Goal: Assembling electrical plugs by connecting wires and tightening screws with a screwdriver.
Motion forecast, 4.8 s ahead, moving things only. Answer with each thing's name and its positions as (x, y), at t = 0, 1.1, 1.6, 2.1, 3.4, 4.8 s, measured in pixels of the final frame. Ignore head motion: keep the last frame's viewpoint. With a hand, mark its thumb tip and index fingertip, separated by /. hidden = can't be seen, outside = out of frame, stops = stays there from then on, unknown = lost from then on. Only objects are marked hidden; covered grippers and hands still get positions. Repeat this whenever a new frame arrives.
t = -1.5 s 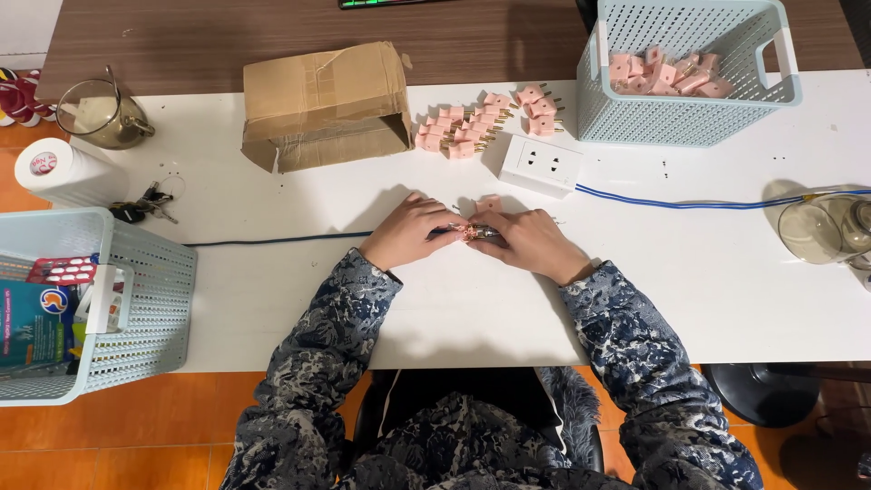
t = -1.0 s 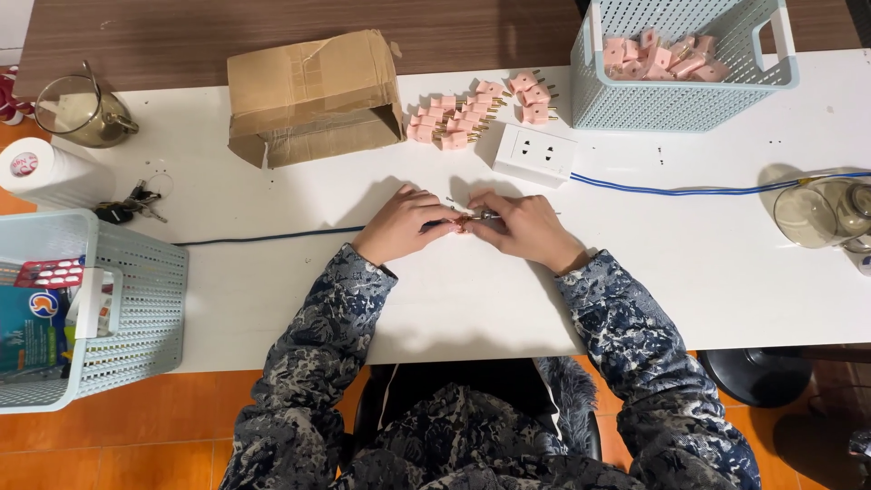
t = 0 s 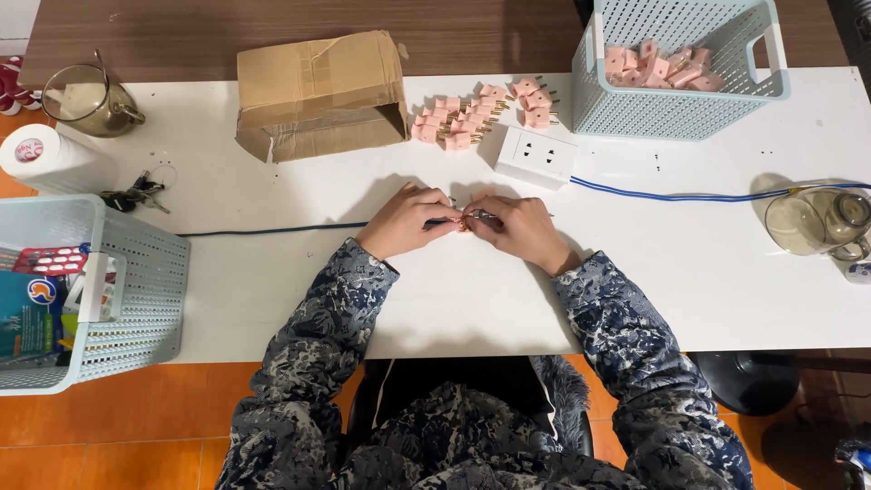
clear-handled screwdriver: (485, 215) (485, 224) (526, 193) (524, 169) (494, 181) (496, 179)
right hand: (468, 222)/(471, 211) (467, 229)/(471, 225) (503, 196)/(499, 183) (530, 169)/(538, 171) (465, 220)/(476, 210) (466, 236)/(473, 215)

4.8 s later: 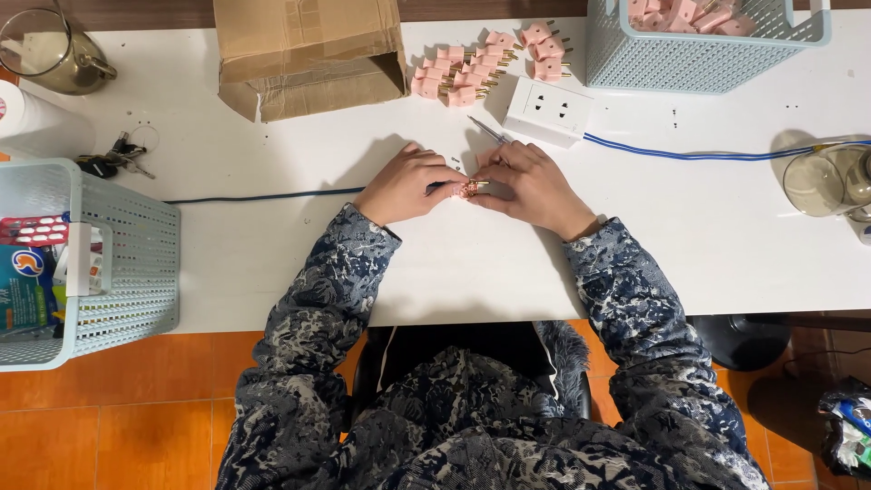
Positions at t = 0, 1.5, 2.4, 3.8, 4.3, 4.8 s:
right hand: (470, 202)/(478, 180) (473, 196)/(479, 176) (472, 200)/(481, 176) (485, 184)/(486, 171) stops

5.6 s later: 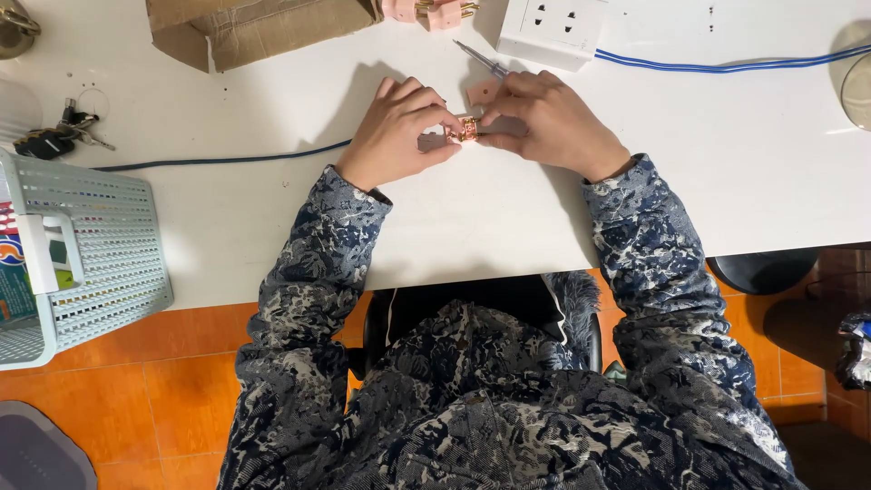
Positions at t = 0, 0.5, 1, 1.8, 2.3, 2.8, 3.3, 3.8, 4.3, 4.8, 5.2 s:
left hand: (460, 141)/(456, 133) (465, 137)/(460, 134) (467, 133)/(466, 128) (458, 136)/(456, 118) (443, 121)/(450, 123) (442, 129)/(455, 140) (437, 120)/(443, 139) (451, 111)/(453, 117) (464, 109)/(470, 111) (453, 104)/(459, 105) (458, 151)/(444, 107)
right hand: (483, 139)/(484, 127) (481, 134)/(480, 125) (482, 131)/(476, 124) (478, 137)/(470, 130) (473, 139)/(470, 113) (471, 142)/(465, 112) (471, 142)/(464, 113) (468, 140)/(465, 106) (461, 119)/(461, 110) (461, 112)/(460, 104) (465, 115)/(466, 104)

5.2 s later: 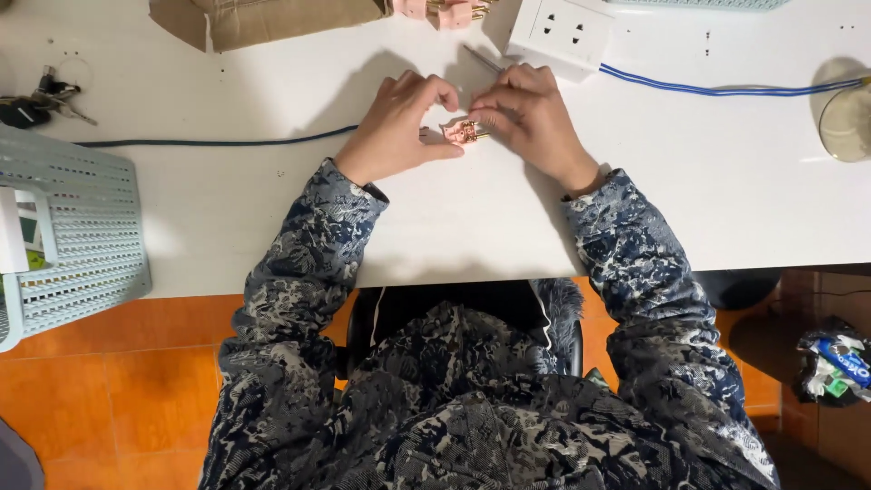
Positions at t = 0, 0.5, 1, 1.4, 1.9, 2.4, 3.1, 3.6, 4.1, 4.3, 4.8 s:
clear-handled screwdriver: (501, 71) (497, 73) (497, 74) (497, 73) (500, 74) (500, 74) (499, 75) (499, 76) (503, 75) (505, 74) (517, 64)
left hand: (459, 155)/(449, 110) (455, 147)/(453, 116) (456, 150)/(453, 118) (458, 147)/(451, 116) (458, 148)/(454, 114) (459, 150)/(456, 115) (458, 150)/(457, 113) (427, 109)/(425, 75) (465, 143)/(467, 119) (465, 143)/(465, 121) (467, 141)/(452, 129)
right hand: (470, 119)/(471, 109) (462, 132)/(473, 121) (463, 129)/(474, 120) (465, 123)/(471, 114) (466, 129)/(475, 119) (466, 129)/(481, 119) (464, 130)/(478, 123) (469, 154)/(474, 108) (469, 148)/(475, 111) (494, 118)/(500, 87) (522, 75)/(531, 61)

